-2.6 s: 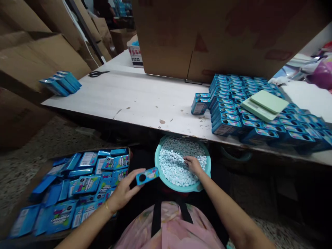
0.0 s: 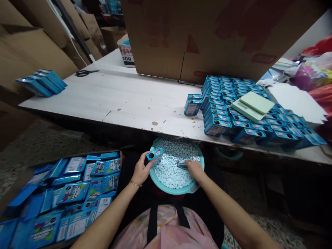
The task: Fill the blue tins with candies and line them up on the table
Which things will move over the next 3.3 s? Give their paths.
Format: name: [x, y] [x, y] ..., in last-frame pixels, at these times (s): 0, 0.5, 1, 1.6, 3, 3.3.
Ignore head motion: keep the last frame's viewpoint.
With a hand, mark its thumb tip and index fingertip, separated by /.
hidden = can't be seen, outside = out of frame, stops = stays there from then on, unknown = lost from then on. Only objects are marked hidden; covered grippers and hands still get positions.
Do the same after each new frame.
blue candy tin: [155, 155] [153, 155] [164, 161] [160, 156] [163, 159] [158, 155]
left hand: [153, 161]/[151, 153] [152, 161]/[150, 153] [162, 166]/[165, 156] [158, 162]/[157, 153] [158, 166]/[160, 156] [155, 161]/[155, 152]

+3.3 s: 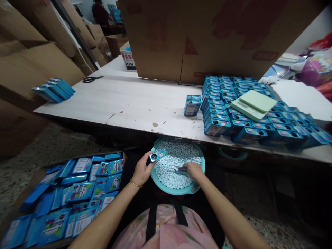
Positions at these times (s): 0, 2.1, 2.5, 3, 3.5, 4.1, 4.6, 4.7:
long metal scoop: [182, 169] [181, 177] [190, 169] [183, 165] [176, 161] [174, 163] stops
blue candy tin: [158, 156] [190, 113] stops
blue candy tin: [116, 167] [99, 167] [116, 187] [123, 178] [144, 163] [167, 163] [153, 158] [151, 158]
left hand: [154, 162]/[154, 153] [105, 170]/[99, 166] [109, 185]/[109, 177] [128, 186]/[125, 172] [147, 168]/[146, 158] [165, 169]/[167, 157] [154, 162]/[152, 155] [152, 161]/[150, 153]
right hand: [189, 169]/[185, 170] [189, 181]/[187, 178] [199, 171]/[195, 169] unknown

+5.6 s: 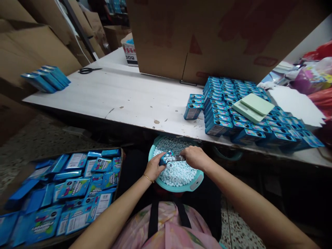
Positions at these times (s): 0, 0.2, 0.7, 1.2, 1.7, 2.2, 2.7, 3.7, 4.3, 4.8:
long metal scoop: [176, 158] [175, 158] [175, 162] [179, 158] [177, 157] [189, 164] [177, 163] [175, 158] [182, 156] [176, 157]
blue candy tin: [165, 159] [166, 158] [156, 155] [158, 156] [166, 157] [164, 156] [154, 153] [167, 158] stops
left hand: [164, 165]/[166, 153] [166, 164]/[167, 152] [158, 160]/[155, 151] [160, 161]/[158, 151] [164, 164]/[166, 152] [166, 160]/[164, 151] [157, 158]/[153, 149] [165, 164]/[167, 153] [170, 162]/[168, 153] [168, 162]/[167, 153]
right hand: [187, 157]/[183, 159] [187, 157]/[184, 159] [180, 165]/[175, 163] [189, 159]/[182, 157] [191, 157]/[186, 158] [200, 165]/[195, 165] [179, 164]/[176, 163] [187, 158]/[184, 160] [196, 161]/[189, 156] [189, 163]/[183, 156]

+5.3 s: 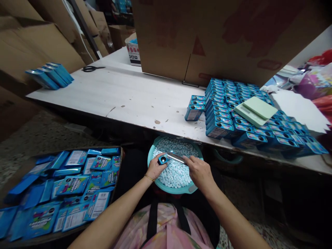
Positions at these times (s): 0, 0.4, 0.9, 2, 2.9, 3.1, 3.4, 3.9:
long metal scoop: [176, 158] [174, 157] [172, 157] [193, 170] [185, 171] [187, 168] [189, 167] hidden
blue candy tin: [164, 159] [164, 159] [163, 158] [194, 119] stops
blue candy tin: [101, 203] [101, 203] [101, 203] [101, 203] [105, 189] [125, 178] [125, 179] [133, 174]
left hand: [167, 164]/[166, 154] [167, 163]/[165, 154] [167, 162]/[165, 153] [123, 137]/[118, 133] [94, 188]/[94, 176] [118, 178]/[117, 168] [120, 184]/[125, 168] [131, 182]/[137, 167]
right hand: [191, 164]/[184, 157] [189, 164]/[184, 156] [185, 167]/[180, 158] [203, 179]/[200, 172] [193, 175]/[191, 171] [195, 171]/[191, 168] [199, 170]/[195, 168] unknown

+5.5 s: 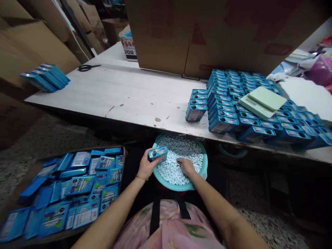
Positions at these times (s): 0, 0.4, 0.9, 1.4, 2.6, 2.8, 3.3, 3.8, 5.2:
long metal scoop: [179, 163] [182, 157] [177, 157] [175, 160] [189, 159] [179, 164] [183, 159] [175, 160] [179, 164]
blue candy tin: [158, 154] [160, 152] [165, 157] [157, 154] [162, 157] [158, 156] [155, 154] [166, 160] [165, 160]
left hand: [160, 158]/[155, 150] [161, 157]/[157, 149] [168, 161]/[166, 153] [159, 158]/[153, 152] [162, 162]/[159, 153] [159, 161]/[155, 153] [157, 158]/[153, 151] [168, 163]/[167, 155] [165, 165]/[164, 156]
right hand: [180, 162]/[176, 163] [191, 158]/[186, 158] [192, 157]/[188, 159] [179, 163]/[175, 162] [203, 160]/[197, 161] [186, 165]/[181, 164] [190, 160]/[186, 160] [189, 159]/[186, 160] [192, 165]/[186, 165]

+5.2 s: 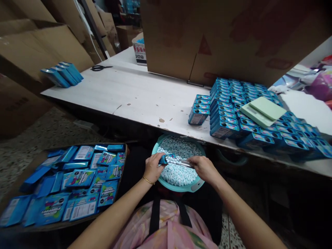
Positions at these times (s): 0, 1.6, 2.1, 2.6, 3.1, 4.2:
long metal scoop: [180, 163] [182, 173] [186, 169] [179, 165] [181, 159] [193, 160]
blue candy tin: [166, 159] [196, 122] stops
blue candy tin: [114, 172] hidden [117, 185] [131, 177] [153, 154] [164, 153]
right hand: [193, 164]/[186, 164] [191, 174]/[186, 172] [196, 169]/[190, 168] [185, 166]/[180, 165] [189, 161]/[185, 160] [205, 161]/[201, 163]

